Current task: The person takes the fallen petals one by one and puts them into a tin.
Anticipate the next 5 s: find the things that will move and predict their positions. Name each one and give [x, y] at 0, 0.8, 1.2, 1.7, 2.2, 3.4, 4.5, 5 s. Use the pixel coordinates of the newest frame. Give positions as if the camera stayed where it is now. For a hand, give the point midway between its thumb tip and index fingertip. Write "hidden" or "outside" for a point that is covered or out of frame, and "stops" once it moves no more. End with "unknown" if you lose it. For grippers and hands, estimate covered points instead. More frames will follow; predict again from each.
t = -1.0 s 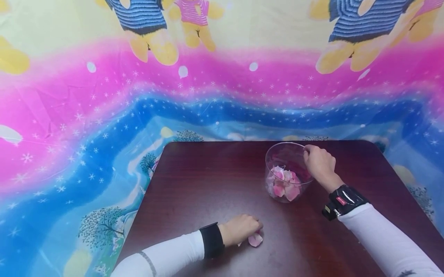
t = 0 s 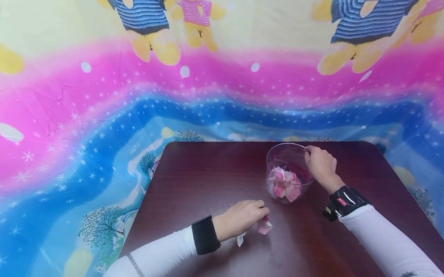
pink petal: [264, 226] [280, 206] [288, 181] [290, 163] hidden hidden hidden hidden
left hand: [263, 217] [279, 197] [284, 178] [292, 163] unknown

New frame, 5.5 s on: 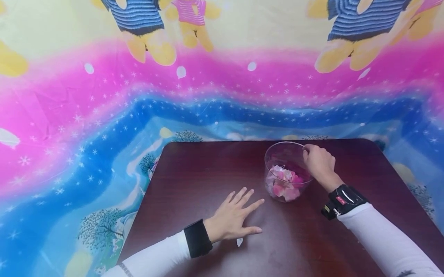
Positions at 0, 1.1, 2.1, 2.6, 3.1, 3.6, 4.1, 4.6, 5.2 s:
white petal: [239, 241] hidden hidden hidden [263, 216] [271, 196] [282, 171] [287, 166] hidden
left hand: [263, 216] [244, 242] [244, 244] [252, 232] [262, 212] [270, 193] [279, 178] [286, 164] [303, 165]

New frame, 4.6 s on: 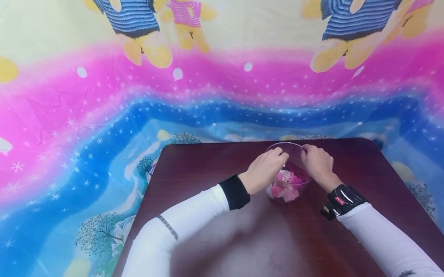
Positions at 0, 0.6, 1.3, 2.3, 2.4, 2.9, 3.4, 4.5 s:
left hand: [284, 164] [300, 164] [293, 166] unknown
right hand: [304, 150] [303, 150] [303, 150] [303, 151] [303, 151] [303, 150] [304, 150] [293, 143]

